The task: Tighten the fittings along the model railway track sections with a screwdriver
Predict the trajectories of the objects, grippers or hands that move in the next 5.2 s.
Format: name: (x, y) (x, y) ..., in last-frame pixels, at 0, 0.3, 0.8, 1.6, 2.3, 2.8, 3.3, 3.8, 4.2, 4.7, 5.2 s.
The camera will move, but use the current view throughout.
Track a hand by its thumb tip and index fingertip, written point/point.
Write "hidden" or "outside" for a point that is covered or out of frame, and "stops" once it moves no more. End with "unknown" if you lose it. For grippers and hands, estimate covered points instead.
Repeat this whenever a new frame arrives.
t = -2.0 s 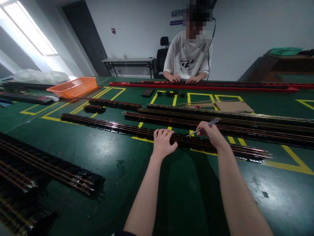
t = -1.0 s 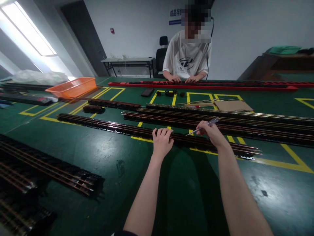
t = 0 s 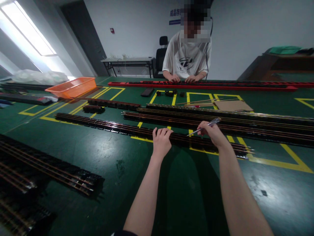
long black railway track section: (146, 133) (145, 133) (145, 133) (144, 133) (141, 132) (138, 132) (138, 132) stops
left hand: (165, 137)/(173, 132) (165, 137)/(172, 132) (165, 137)/(173, 133) (175, 139)/(173, 133) (171, 138)/(174, 133) (167, 138)/(173, 133) (167, 137)/(173, 133) (166, 137)/(173, 133) (165, 137)/(173, 133) (173, 139)/(174, 134) (175, 139)/(173, 133)

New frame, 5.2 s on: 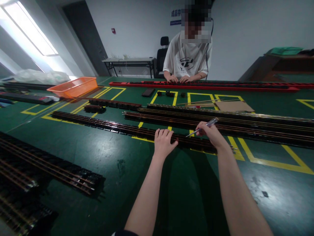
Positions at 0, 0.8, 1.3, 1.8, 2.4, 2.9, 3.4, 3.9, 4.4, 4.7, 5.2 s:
long black railway track section: (136, 131) (133, 131) (131, 130) stops
left hand: (176, 139)/(174, 133) (172, 138)/(175, 134) (168, 137)/(174, 133) (167, 137)/(174, 133) (168, 139)/(176, 134) (177, 141)/(176, 134) stops

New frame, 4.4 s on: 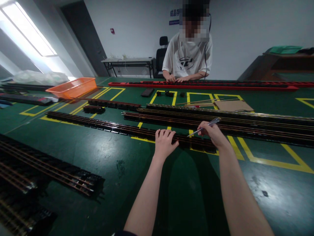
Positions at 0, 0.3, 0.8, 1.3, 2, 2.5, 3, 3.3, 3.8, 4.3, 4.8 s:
long black railway track section: (129, 130) (129, 130) (129, 130) (127, 130) (124, 129) stops
left hand: (177, 139)/(176, 134) (177, 139)/(175, 133) (177, 139)/(175, 134) (175, 138)/(176, 133) (168, 138)/(175, 133) (168, 138)/(175, 133) (168, 138)/(175, 133) (168, 138)/(175, 133) (174, 140)/(176, 133) (181, 142)/(175, 133) (180, 140)/(175, 133)

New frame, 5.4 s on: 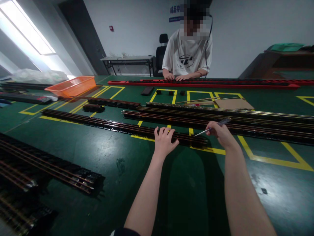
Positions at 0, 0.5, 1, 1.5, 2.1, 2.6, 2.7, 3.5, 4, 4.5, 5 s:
clear-handled screwdriver: (213, 127) (219, 129) (218, 128) (219, 124) (189, 134) (187, 132) (187, 133) (184, 162) (182, 174) (166, 175) (155, 169)
long black railway track section: (122, 127) (121, 127) (121, 127) (118, 127) (113, 127) (110, 127) (110, 128) (110, 145) (98, 159) (72, 166) (63, 160)
left hand: (177, 138)/(175, 132) (177, 138)/(175, 132) (177, 138)/(174, 132) (178, 138)/(175, 131) (178, 138)/(176, 131) (175, 136)/(170, 129) (174, 136)/(167, 129) (172, 163)/(161, 151) (167, 178)/(159, 161) (149, 178)/(144, 160) (129, 170)/(128, 154)
right hand: (207, 125)/(208, 129) (213, 126)/(214, 130) (212, 125)/(213, 130) (218, 117)/(217, 122) (180, 135)/(184, 135) (180, 136)/(182, 135) (179, 137)/(182, 135) (176, 167)/(181, 161) (176, 179)/(176, 171) (167, 185)/(161, 173) (155, 176)/(149, 168)

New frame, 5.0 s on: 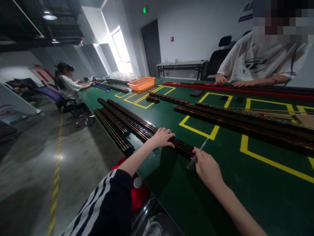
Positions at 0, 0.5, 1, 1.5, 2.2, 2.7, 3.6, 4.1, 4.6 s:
clear-handled screwdriver: (197, 155) (174, 141) (164, 138) (186, 152) (283, 184) outside outside outside outside
long black railway track section: (142, 123) (132, 117) (127, 115) (131, 115) (159, 135) stops
long black railway track section: (243, 125) (243, 125) (243, 125) (243, 125) (243, 125) (243, 125) (298, 149) outside outside
left hand: (175, 147)/(175, 137) (165, 140)/(170, 136) (158, 133)/(158, 134) (161, 131)/(163, 131) (226, 147)/(230, 140) (252, 135)/(249, 125) (254, 144)/(247, 137) (269, 158)/(258, 148) (275, 166)/(276, 154)
right hand: (196, 159)/(191, 152) (176, 143)/(172, 141) (165, 141)/(162, 138) (181, 156)/(181, 151) (273, 185)/(271, 176) (299, 154)/(303, 153) (298, 159)/(307, 160) outside (303, 179)/(305, 178)

